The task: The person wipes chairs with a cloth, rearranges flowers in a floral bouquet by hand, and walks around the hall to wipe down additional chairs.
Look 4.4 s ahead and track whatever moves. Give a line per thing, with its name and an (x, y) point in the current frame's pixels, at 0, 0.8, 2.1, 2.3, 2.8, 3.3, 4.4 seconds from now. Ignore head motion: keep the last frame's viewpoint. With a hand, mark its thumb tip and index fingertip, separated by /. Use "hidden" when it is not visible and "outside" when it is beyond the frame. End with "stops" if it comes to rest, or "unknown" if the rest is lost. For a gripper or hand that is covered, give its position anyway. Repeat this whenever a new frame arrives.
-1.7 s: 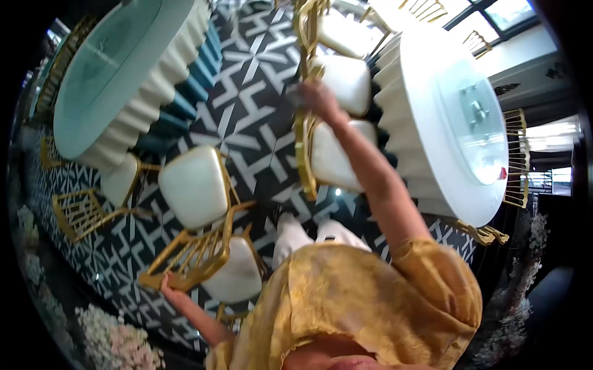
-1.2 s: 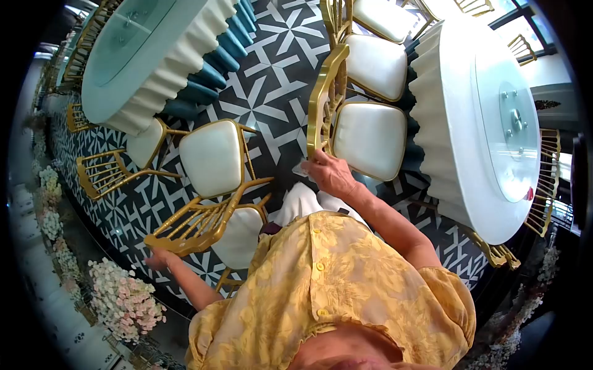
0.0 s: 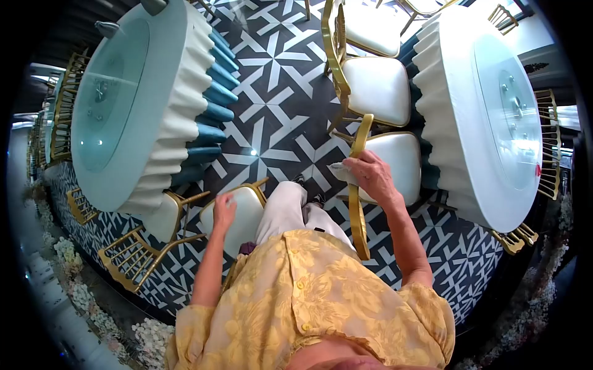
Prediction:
small grey cleaning cloth: (341, 172) (315, 33) outside outside outside (326, 0) (337, 14)
gold chair with white seat: (363, 31) (363, 31) (363, 31) (358, 23) (341, 17) (278, 8) outside
left hand: (234, 203)/(231, 196) (204, 191)/(205, 189) outside outside outside outside outside
right hand: (356, 167)/(349, 161) (323, 27)/(325, 24) outside (329, 1)/outside (333, 4)/(334, 3) (335, 5)/(337, 3) (348, 18)/(351, 21)

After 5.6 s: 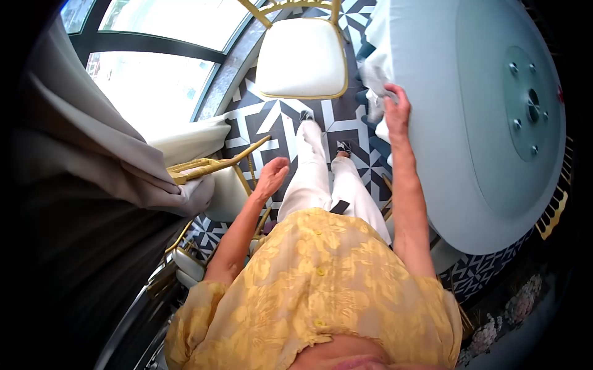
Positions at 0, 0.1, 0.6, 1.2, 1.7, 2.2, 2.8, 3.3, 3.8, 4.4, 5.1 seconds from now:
small grey cleaning cloth: (374, 88) (375, 97) (288, 58) (341, 39) (259, 42) (288, 21) (287, 21) (258, 50) (244, 71) (361, 88) (342, 91)
left hand: (288, 167)/(288, 161) (299, 145)/(299, 140) (286, 59)/(286, 57) (345, 45)/(349, 38) (254, 46)/(254, 42) (302, 21)/(301, 17) (291, 24)/(292, 23) (256, 59)/(258, 56) (245, 81)/(244, 79) (352, 89)/(353, 87) (333, 97)/(335, 94)
right hand: (388, 99)/(385, 87) (381, 103)/(380, 90) (403, 50)/(409, 39) (399, 48)/(409, 40) (399, 50)/(407, 41) (398, 50)/(408, 43) (400, 51)/(407, 42) (398, 50)/(404, 41) (396, 51)/(404, 43) (399, 52)/(407, 44) (401, 53)/(409, 45)

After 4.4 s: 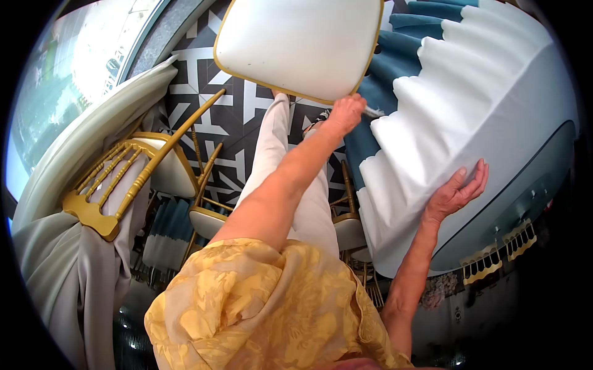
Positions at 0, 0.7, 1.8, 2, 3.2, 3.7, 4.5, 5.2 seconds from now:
small grey cleaning cloth: (372, 112) (345, 107) hidden hidden hidden hidden hidden hidden
left hand: (359, 106)/(362, 104) (328, 111)/(333, 109) unknown

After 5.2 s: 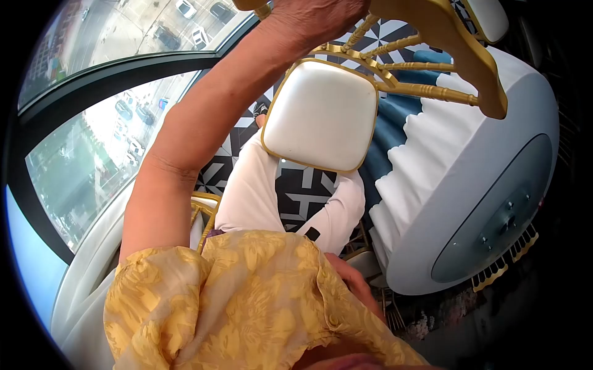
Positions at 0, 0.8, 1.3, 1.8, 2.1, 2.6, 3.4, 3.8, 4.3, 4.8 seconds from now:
small grey cleaning cloth: hidden outside outside (394, 20) (470, 106) (400, 55) (473, 147) (390, 91) (388, 115) (368, 82)
left hand: outside outside outside (370, 38)/(367, 29) (450, 119)/(465, 107) (360, 63)/(370, 54) (460, 167)/(474, 175) (365, 102)/(382, 108) (366, 109)/(374, 104) (365, 85)/(367, 88)
right hand: (312, 267)/(306, 260) (262, 212)/(262, 213) (328, 80)/(340, 66) (320, 107)/(336, 91) (364, 142)/(367, 140) (469, 185)/(456, 153) (466, 174)/(475, 147) (467, 181)/(453, 155) stops

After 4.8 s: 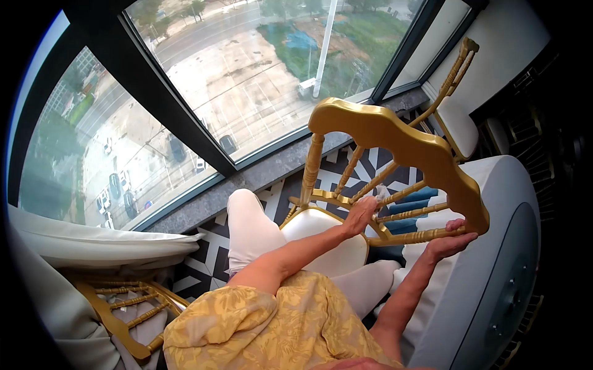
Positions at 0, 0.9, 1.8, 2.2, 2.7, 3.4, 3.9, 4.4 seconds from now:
small grey cleaning cloth: (381, 196) (409, 191) (304, 215) (320, 166) (313, 154) (309, 181) (319, 160) (306, 184)
left hand: (380, 197)/(378, 203) (418, 198)/(416, 186) (290, 212)/(293, 201) (308, 185)/(306, 159) (319, 166)/(322, 146) (324, 187)/(317, 179) (301, 168)/(317, 167) (295, 175)/(313, 188)

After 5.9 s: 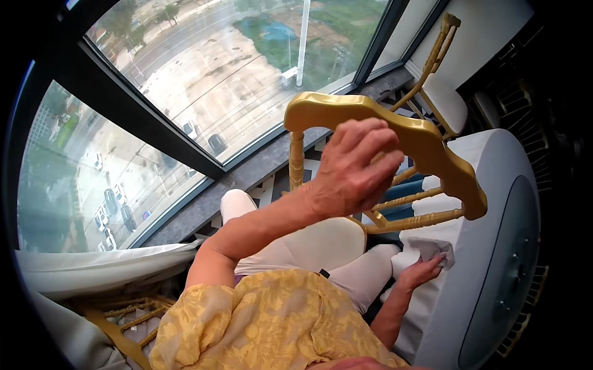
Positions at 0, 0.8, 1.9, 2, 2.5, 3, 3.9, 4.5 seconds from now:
small grey cleaning cloth: (434, 252) (453, 234) (394, 222) (417, 222) (382, 233) (448, 223) (477, 203) hidden
left hand: (388, 149)/(397, 138) (375, 102)/(361, 101) (377, 103)/(359, 103) (377, 103)/(360, 103) (377, 102)/(360, 102) (379, 105)/(360, 98) (376, 105)/(359, 99) (391, 118)/(367, 79)
right hand: (435, 252)/(446, 252) (469, 246)/(466, 216) (395, 221)/(399, 215) (421, 218)/(426, 209) (380, 229)/(386, 224) (471, 234)/(466, 209) (494, 218)/(490, 205) (399, 113)/(409, 105)

